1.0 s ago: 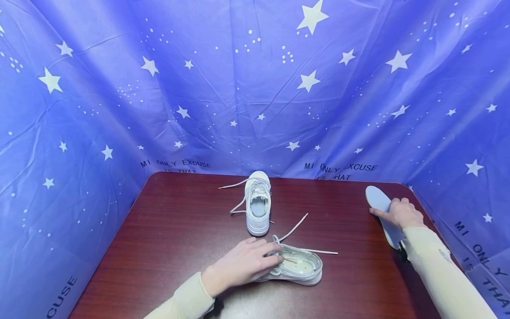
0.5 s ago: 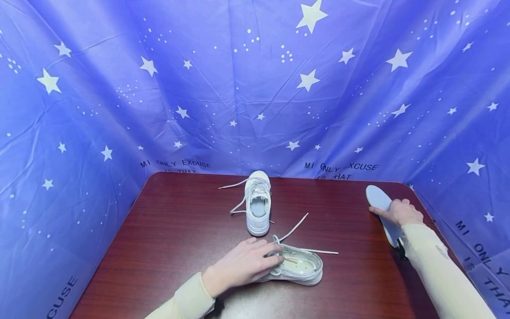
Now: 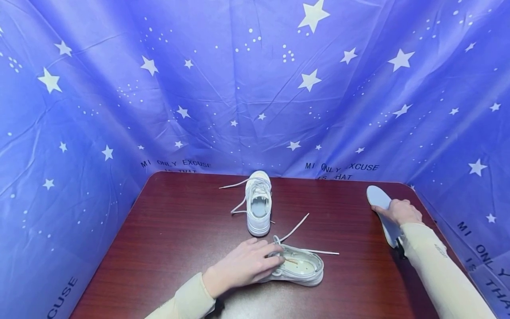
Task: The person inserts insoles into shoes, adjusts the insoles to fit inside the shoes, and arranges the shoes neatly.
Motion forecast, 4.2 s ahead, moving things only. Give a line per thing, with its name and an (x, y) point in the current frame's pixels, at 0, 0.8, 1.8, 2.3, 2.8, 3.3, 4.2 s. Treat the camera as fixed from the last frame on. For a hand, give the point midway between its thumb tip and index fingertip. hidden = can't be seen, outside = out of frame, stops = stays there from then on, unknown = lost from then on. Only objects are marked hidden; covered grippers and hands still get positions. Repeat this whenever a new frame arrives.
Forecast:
light blue insole: (388, 217) (387, 216) (375, 221) (367, 224) (358, 231) (349, 235) (345, 245)
right hand: (394, 211) (393, 214) (381, 218) (370, 219) (358, 223) (349, 227) (346, 238)

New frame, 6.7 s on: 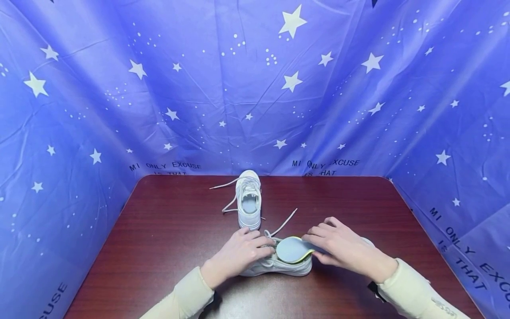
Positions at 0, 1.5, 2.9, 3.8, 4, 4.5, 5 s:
light blue insole: (319, 248) (306, 251) (304, 251) (298, 252) (296, 251) (291, 253) (292, 252)
right hand: (315, 247) (297, 254) (315, 253) (307, 254) (305, 254) (297, 255) (295, 255)

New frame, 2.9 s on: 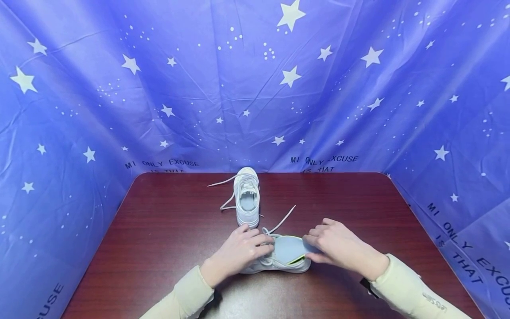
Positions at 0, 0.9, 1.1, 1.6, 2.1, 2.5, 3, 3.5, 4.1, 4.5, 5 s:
light blue insole: (303, 249) (297, 249) (295, 249) (290, 251) (291, 250) (293, 250) (294, 250) (290, 250) stops
right hand: (314, 250) (306, 252) (304, 252) (297, 253) (295, 253) (308, 254) (313, 252) (310, 253) (300, 253) (300, 253) (311, 251)

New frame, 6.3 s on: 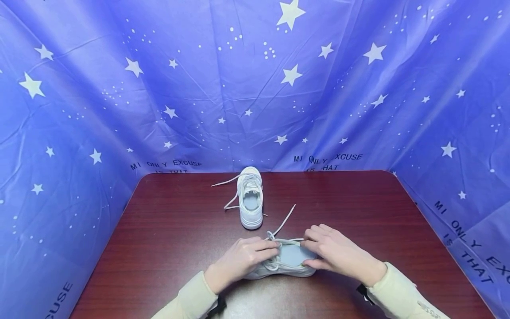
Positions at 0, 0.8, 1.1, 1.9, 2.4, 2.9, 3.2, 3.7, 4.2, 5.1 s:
right hand: (310, 256) (308, 257) (309, 259) (317, 261) (317, 264) (314, 267) stops

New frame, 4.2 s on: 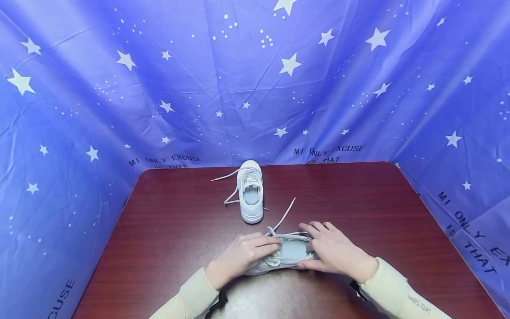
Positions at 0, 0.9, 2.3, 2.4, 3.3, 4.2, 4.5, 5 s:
light blue insole: (292, 250) (291, 250) (294, 252) (294, 252) (301, 260) (319, 252) (325, 246) (318, 230)
white sneaker: (275, 255) (275, 255) (277, 256) (277, 256) (282, 259) (298, 243) (304, 235) (305, 216)
left hand: (282, 250) (281, 250) (283, 251) (282, 250) (269, 245) (260, 233) (259, 233) (256, 232)
right hand: (312, 261) (315, 263) (291, 239) (291, 240) (297, 245) (321, 234) (327, 226) (326, 210)

